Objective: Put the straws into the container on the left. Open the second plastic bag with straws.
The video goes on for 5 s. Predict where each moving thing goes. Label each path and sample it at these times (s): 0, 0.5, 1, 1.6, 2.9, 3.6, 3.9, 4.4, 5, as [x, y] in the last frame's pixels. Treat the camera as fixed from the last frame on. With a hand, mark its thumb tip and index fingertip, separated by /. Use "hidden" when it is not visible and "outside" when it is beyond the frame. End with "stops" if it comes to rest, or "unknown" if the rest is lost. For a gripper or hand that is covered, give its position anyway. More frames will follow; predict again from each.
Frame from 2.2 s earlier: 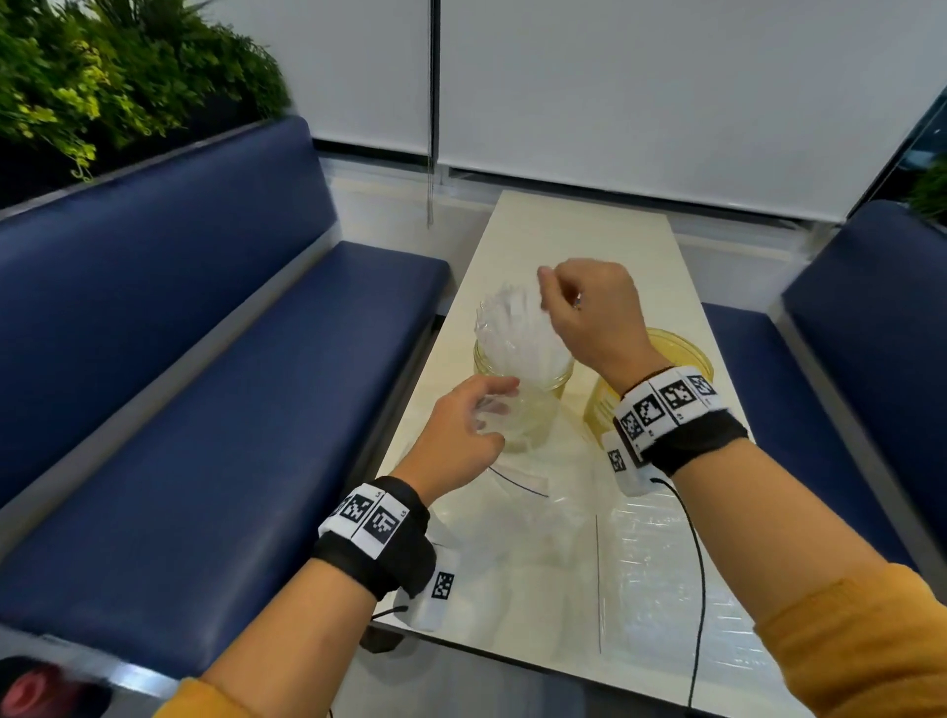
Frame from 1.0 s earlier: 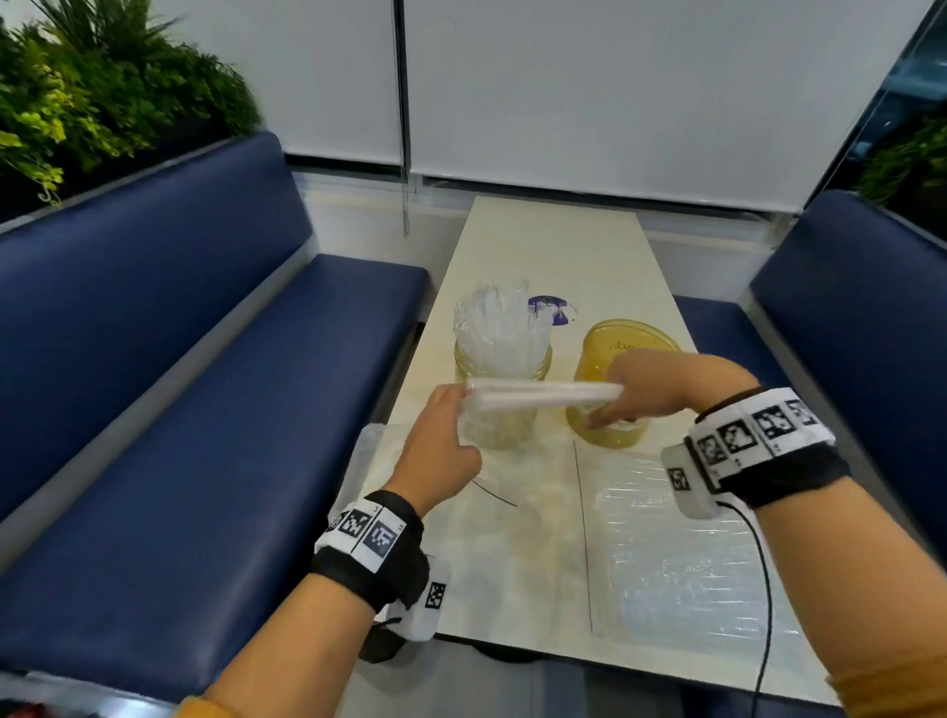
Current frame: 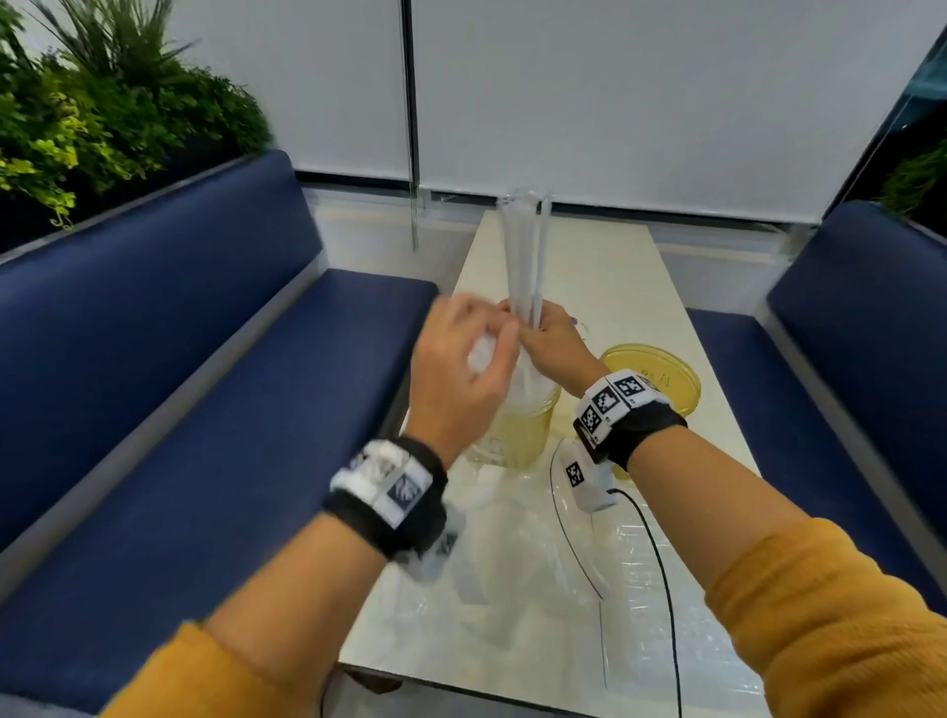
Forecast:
clear zip bag (second): [681, 600] [681, 600] [681, 600] [681, 600] [731, 594] [810, 562] [670, 549] [660, 547] [660, 549]
bunch of clear wrapped straws: [525, 296] [529, 359] hidden hidden hidden hidden hidden hidden hidden
left hand: [511, 325]/[512, 340] [555, 263]/[547, 281] [539, 314]/[556, 302] [517, 346]/[523, 312] [555, 556]/[537, 510] [594, 547]/[593, 524] [529, 466]/[539, 479] [605, 438]/[592, 444] [619, 435]/[597, 464]
right hand: [498, 314]/[494, 319] [520, 325]/[526, 320] [551, 309]/[545, 291] [517, 333]/[512, 314] [637, 555]/[639, 559] [754, 406]/[759, 444] [654, 442]/[674, 482] [620, 447]/[624, 430] [628, 421]/[654, 453]

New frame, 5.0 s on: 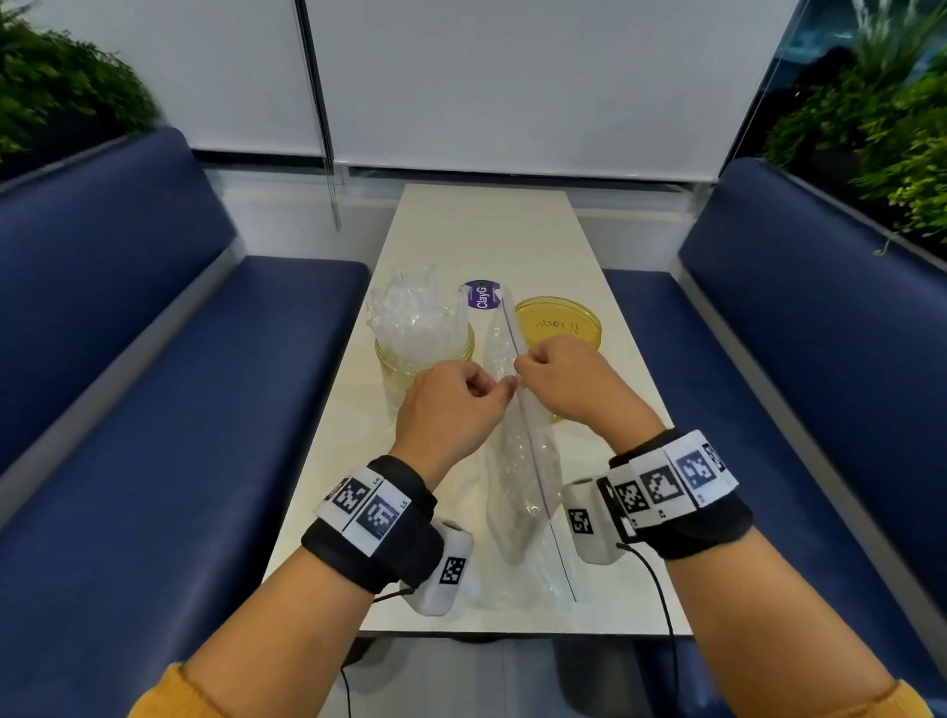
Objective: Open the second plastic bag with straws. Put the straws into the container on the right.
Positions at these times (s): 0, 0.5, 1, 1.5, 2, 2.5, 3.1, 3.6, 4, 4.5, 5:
clear zip bag (second): [521, 452] [517, 448] [514, 449] [505, 441] [505, 442] [508, 449] [495, 457] [493, 460] [496, 460] [492, 463] [513, 447]
bunch of clear wrapped straws: hidden hidden hidden hidden hidden hidden hidden [466, 370] [448, 356] [447, 335] [583, 55]
left hand: [513, 373]/[496, 402] [501, 375]/[501, 398] [494, 364]/[491, 392] [444, 354]/[458, 369] [393, 379]/[447, 358] [452, 402]/[471, 353] [494, 420]/[450, 360] [518, 405]/[450, 348] [492, 368]/[471, 379] [488, 375]/[476, 364] [475, 387]/[467, 378]
right hand: [523, 361]/[544, 384] [495, 351]/[513, 373] [513, 362]/[520, 373] [584, 361]/[566, 362] [622, 377]/[583, 362] [473, 391]/[469, 351] [460, 402]/[483, 397] [438, 334]/[455, 329] [396, 321]/[424, 302] [407, 313]/[417, 325] outside/[557, 6]

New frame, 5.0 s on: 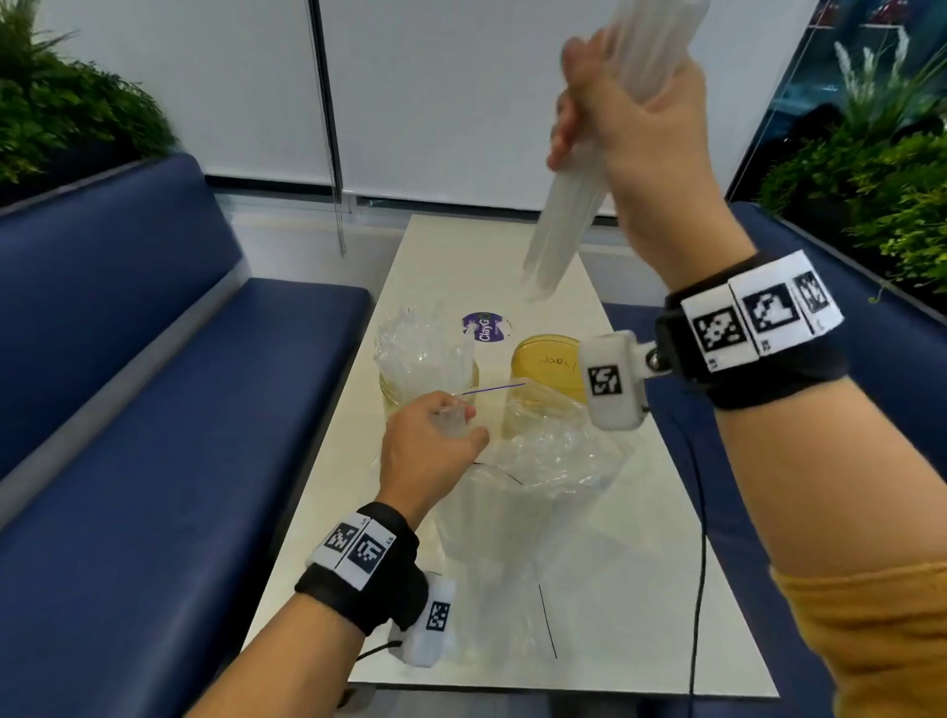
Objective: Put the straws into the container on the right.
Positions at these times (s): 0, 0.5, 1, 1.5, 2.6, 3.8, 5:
clear zip bag (second): [521, 496] [511, 485] [511, 488] [517, 492] [504, 504] [497, 507] [514, 487]
bunch of clear wrapped straws: [607, 133] [567, 318] [554, 360] [554, 360] hidden hidden hidden
bunch of clear wrapped straws: hidden hidden hidden hidden [483, 430] [491, 310] [553, 357]
left hand: [481, 428]/[473, 418] [458, 428]/[451, 419] [461, 428]/[454, 419] [470, 430]/[463, 408] [509, 453]/[467, 409] [517, 447]/[476, 420] [477, 449]/[459, 420]
right hand: [567, 58]/[578, 81] [542, 274]/[540, 295] [546, 314]/[559, 304] [559, 290]/[560, 297] [458, 399]/[481, 396] [462, 238]/[465, 240] [532, 316]/[570, 282]

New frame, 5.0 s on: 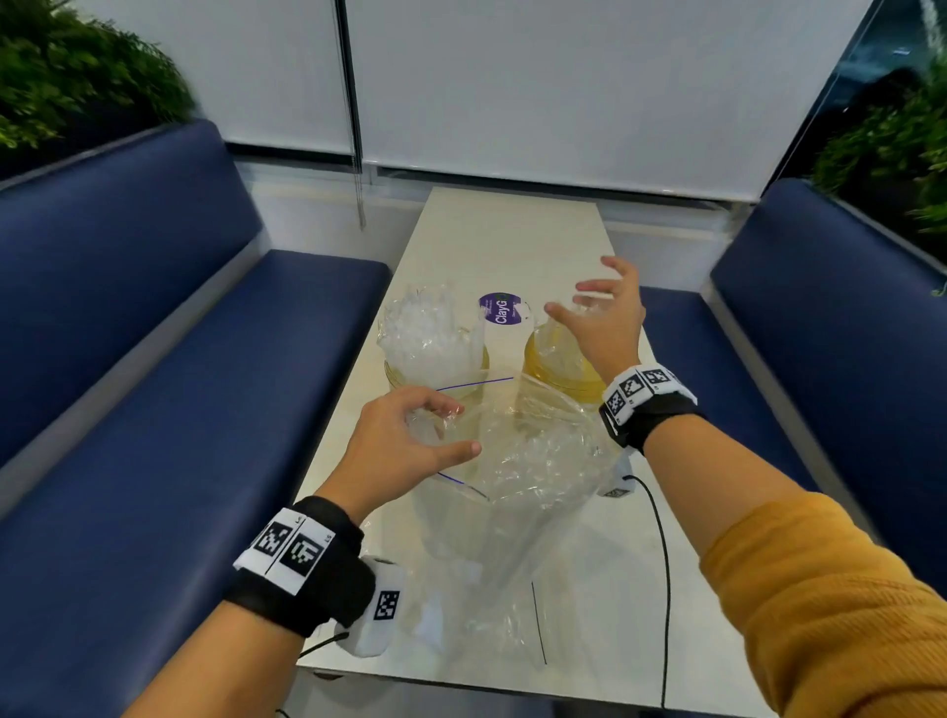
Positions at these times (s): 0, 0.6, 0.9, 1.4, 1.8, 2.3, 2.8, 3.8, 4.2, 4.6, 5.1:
clear zip bag (second): [518, 489] [514, 487] [494, 506] [487, 525] [486, 521] [479, 529] [496, 525] [511, 490] [512, 490] [514, 489] [521, 492]
bunch of clear wrapped straws: hidden hidden hidden [443, 459] [457, 428] [423, 396] [456, 325] [577, 321] [569, 342] hidden hidden
left hand: [480, 446]/[462, 413] [426, 411]/[470, 387] [424, 404]/[458, 376] [431, 386]/[461, 390] [465, 441]/[456, 391] [470, 405]/[465, 392] [492, 450]/[462, 426] [464, 441]/[448, 403] [468, 439]/[454, 400] [469, 435]/[457, 398] [468, 449]/[483, 388]
right hand: [549, 303]/[593, 266] [506, 296]/[526, 326] [455, 497]/[452, 403] [414, 468]/[424, 434] [440, 395]/[454, 384] [366, 362]/[439, 286] [417, 287]/[433, 282] [551, 294]/[575, 293] [562, 278]/[599, 229] [562, 281]/[585, 228] [513, 316]/[524, 332]

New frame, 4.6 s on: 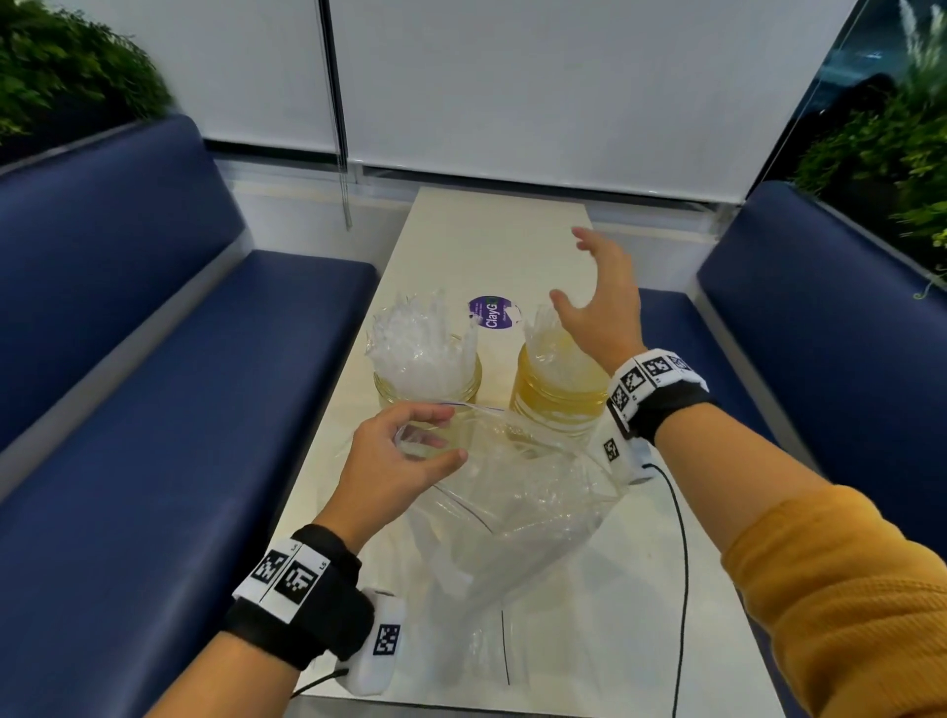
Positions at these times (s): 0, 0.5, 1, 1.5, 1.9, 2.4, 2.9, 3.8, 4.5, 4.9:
clear zip bag (second): [511, 506] [518, 509] [532, 528] [536, 538] [529, 530] [547, 542] [546, 531] [561, 522] stops
bunch of clear wrapped straws: hidden hidden hidden hidden hidden [513, 435] [506, 404] [618, 258] [577, 347] hidden
left hand: [464, 450]/[450, 412] [462, 465]/[477, 401] [479, 480]/[489, 398] [486, 487]/[505, 407] [503, 494]/[506, 411] [552, 451]/[526, 434] [532, 420]/[536, 411] [530, 477]/[532, 422] [512, 473]/[531, 412] [509, 475]/[531, 412]
right hand: [556, 289]/[579, 234] [508, 328]/[519, 344] [506, 489]/[516, 484] [519, 511]/[517, 469] [541, 494]/[511, 463] [501, 460]/[494, 427] [445, 398]/[502, 332] [608, 181]/[622, 180] [553, 287]/[597, 221] [553, 306]/[548, 302]

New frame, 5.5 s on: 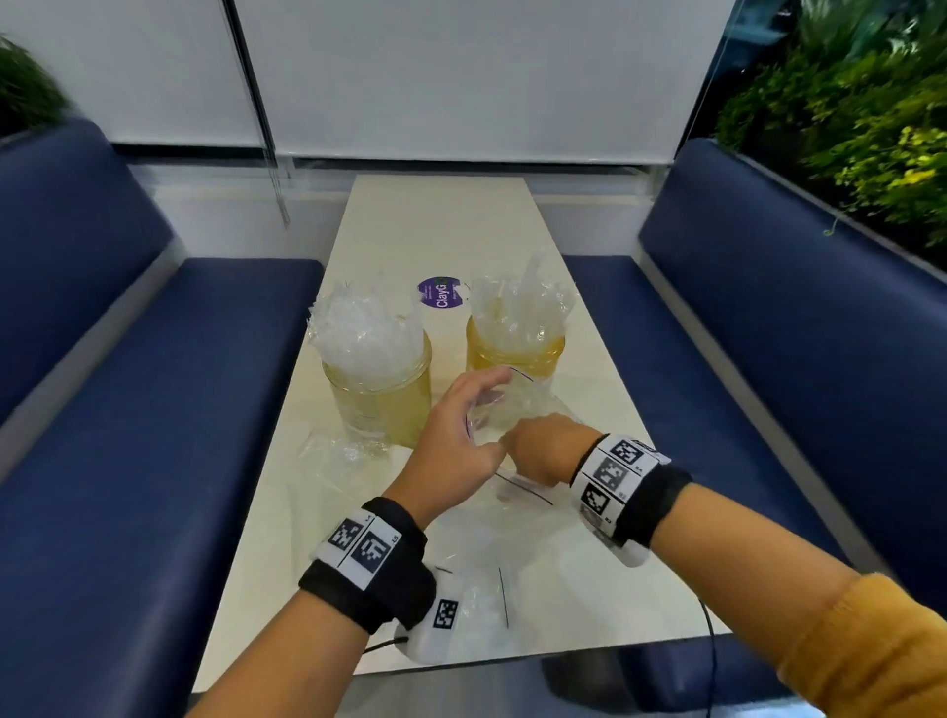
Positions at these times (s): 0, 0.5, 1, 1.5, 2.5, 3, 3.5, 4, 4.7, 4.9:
clear zip bag (second): [525, 489] [530, 500] [540, 505] [533, 500] [527, 475] [530, 468] [526, 470] [530, 471] [544, 498] [545, 505]
bunch of clear wrapped straws: hidden [499, 443] [510, 416] [484, 377] [519, 211] [526, 247] [522, 304] hidden hidden hidden
small bunch of clear wrapped straws: hidden hidden hidden hidden hidden hidden hidden hidden [525, 470] [512, 439]
left hand: [514, 442]/[516, 374] [525, 462]/[509, 383] [525, 430]/[513, 417] [506, 399]/[492, 365] [496, 433]/[490, 387] [495, 430]/[491, 385] [489, 432]/[488, 386] [485, 443]/[496, 375] [515, 464]/[514, 395] [555, 498]/[523, 405]
right hand: [526, 465]/[517, 456] [511, 468]/[512, 431] [465, 373]/[520, 389] [436, 382]/[449, 365] [495, 180]/[495, 169] [499, 224]/[503, 210] [496, 247]/[513, 178] [505, 290]/[525, 318] [525, 488]/[518, 460] [521, 464]/[514, 433]

